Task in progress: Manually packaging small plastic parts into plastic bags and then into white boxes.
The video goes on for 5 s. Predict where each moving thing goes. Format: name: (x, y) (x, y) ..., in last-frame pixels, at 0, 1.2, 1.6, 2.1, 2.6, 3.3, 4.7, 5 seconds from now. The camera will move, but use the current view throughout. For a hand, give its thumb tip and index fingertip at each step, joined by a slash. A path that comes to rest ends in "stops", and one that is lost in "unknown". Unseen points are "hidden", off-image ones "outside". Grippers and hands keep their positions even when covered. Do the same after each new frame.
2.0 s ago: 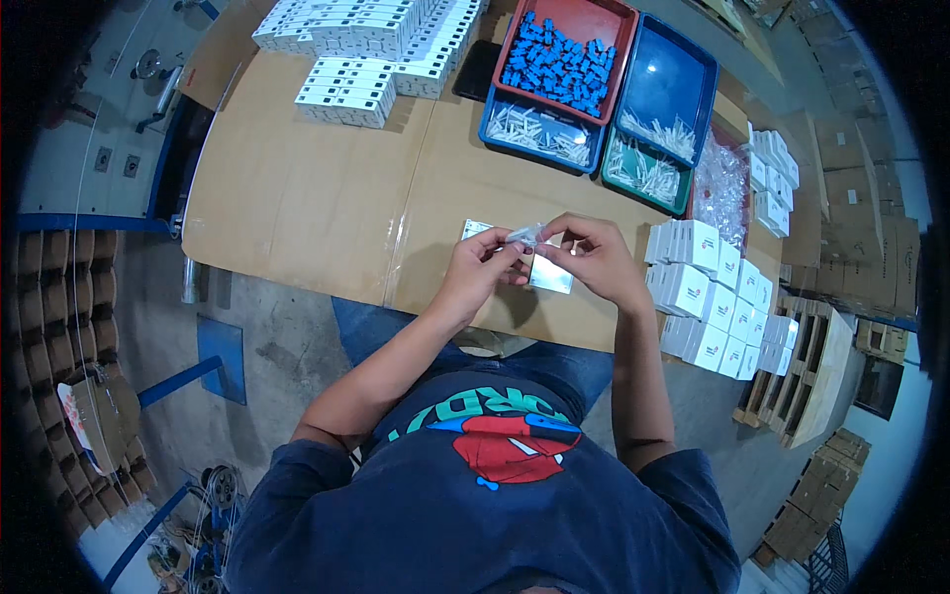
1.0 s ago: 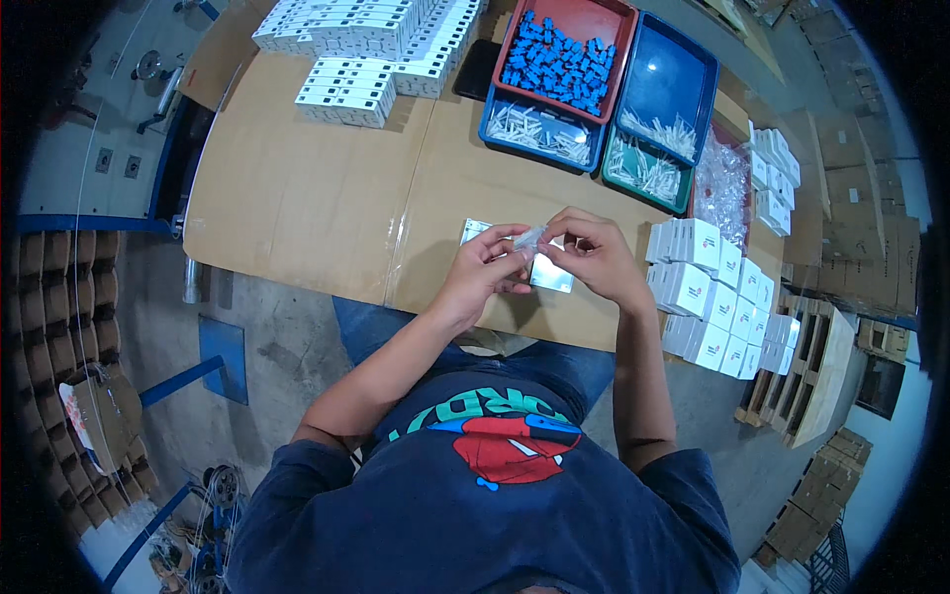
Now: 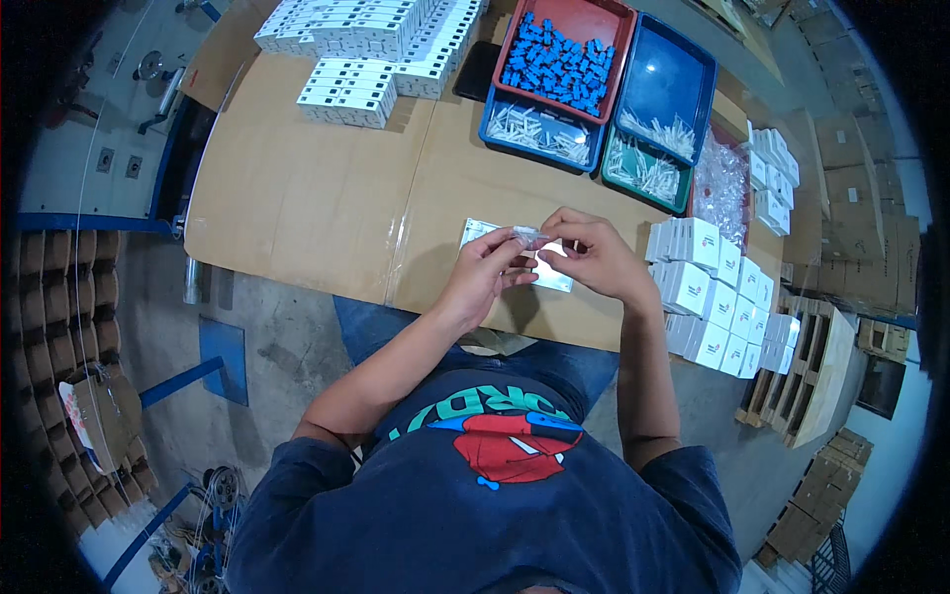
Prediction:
right hand: (547, 256)/(540, 246) (543, 245)/(541, 234) (544, 249)/(537, 237) (542, 249)/(533, 237) (556, 228)/(553, 220) (539, 244)/(547, 222) (538, 246)/(538, 231) (538, 245)/(539, 231)

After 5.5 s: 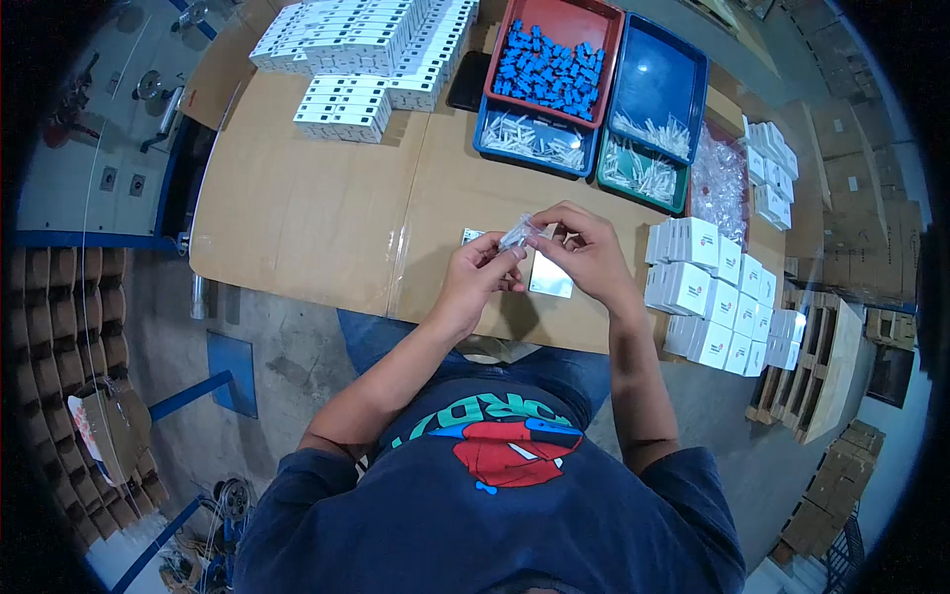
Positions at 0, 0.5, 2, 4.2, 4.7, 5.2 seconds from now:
right hand: (536, 241)/(536, 228) (533, 246)/(529, 237) (531, 248)/(523, 240) (534, 258)/(528, 251) (533, 260)/(527, 251) (541, 246)/(534, 237)

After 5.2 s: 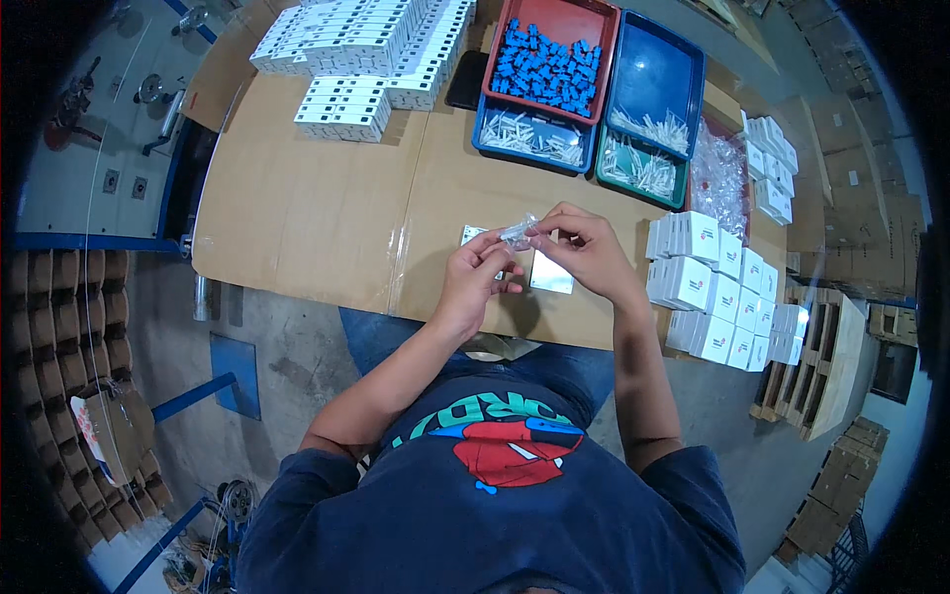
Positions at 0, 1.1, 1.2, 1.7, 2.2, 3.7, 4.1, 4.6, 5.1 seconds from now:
left hand: (509, 250)/(513, 235) (507, 243)/(511, 229) (508, 243)/(511, 229) (509, 242)/(515, 231) (517, 250)/(523, 239) (486, 225)/(498, 216) (504, 231)/(508, 210) (501, 232)/(504, 214) (507, 241)/(506, 222)
right hand: (540, 241)/(533, 232) (528, 246)/(532, 240) (529, 246)/(534, 240) (536, 249)/(530, 241) (533, 255)/(524, 243) (521, 241)/(515, 229) (525, 241)/(517, 229) (529, 223)/(529, 217) (536, 228)/(537, 222)

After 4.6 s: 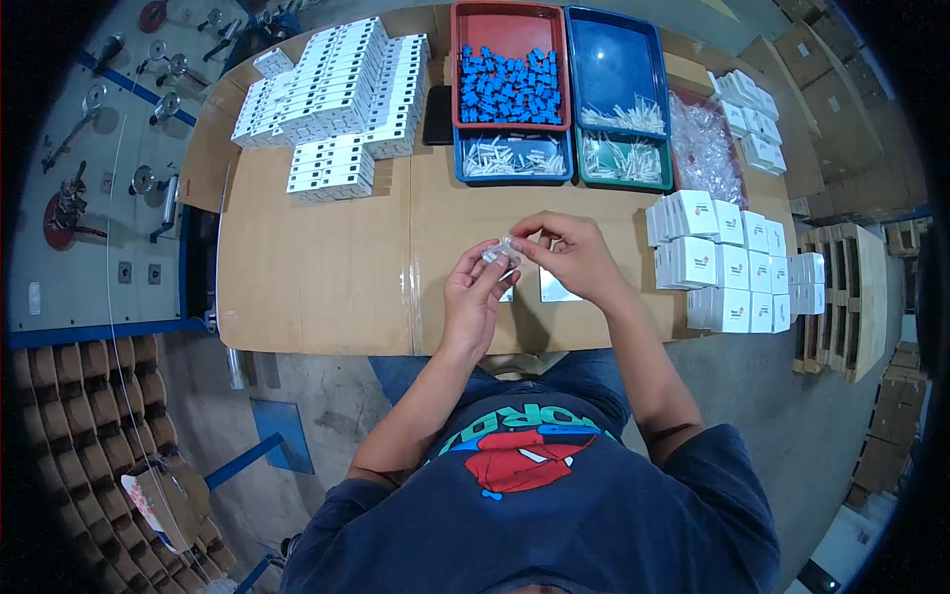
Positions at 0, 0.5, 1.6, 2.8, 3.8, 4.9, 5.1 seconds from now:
small clear plastic bag of white parts: (503, 254) (511, 260) (521, 268) (517, 263) (523, 267) (527, 273) (525, 277)
left hand: (498, 259)/(498, 241) (506, 266)/(501, 248) (515, 262)/(518, 253) (504, 254)/(503, 254) (506, 254)/(512, 249) (516, 261)/(518, 256) (517, 263)/(518, 258)
right hand: (520, 246)/(519, 240) (528, 249)/(528, 243) (529, 260)/(526, 249) (536, 259)/(531, 258) (539, 255)/(536, 249) (535, 262)/(537, 261) (533, 266)/(533, 263)

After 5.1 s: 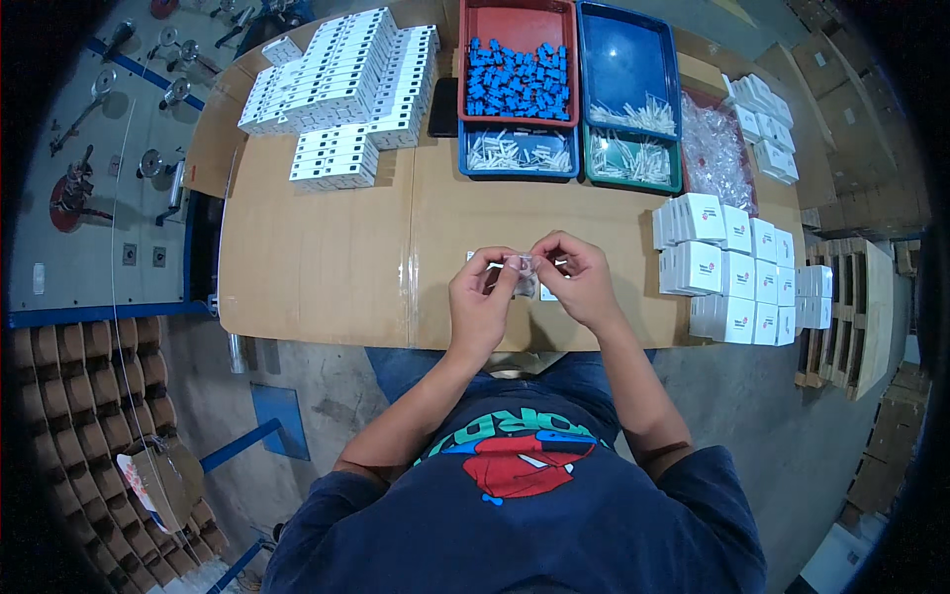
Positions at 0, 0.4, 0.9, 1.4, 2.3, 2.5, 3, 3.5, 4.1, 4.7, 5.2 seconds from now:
small clear plastic bag of white parts: (522, 275) (523, 277) (518, 269) (518, 269) (531, 264) (528, 257) (490, 281) (489, 280) (493, 283) stops
left hand: (514, 260)/(516, 255) (515, 263)/(516, 259) (506, 252)/(510, 249) (511, 261)/(513, 246) (517, 262)/(528, 254) (515, 268)/(519, 246) (477, 285)/(483, 268) (475, 284)/(476, 269) (481, 285)/(480, 277) stops
right hand: (531, 264)/(531, 260) (528, 261)/(527, 255) (536, 256)/(531, 255) (536, 262)/(528, 257) (553, 257)/(547, 257) (546, 258)/(541, 253) (507, 280)/(508, 274) (502, 284)/(502, 278) (505, 287)/(504, 282) (512, 291)/(512, 284) (514, 300)/(513, 294)

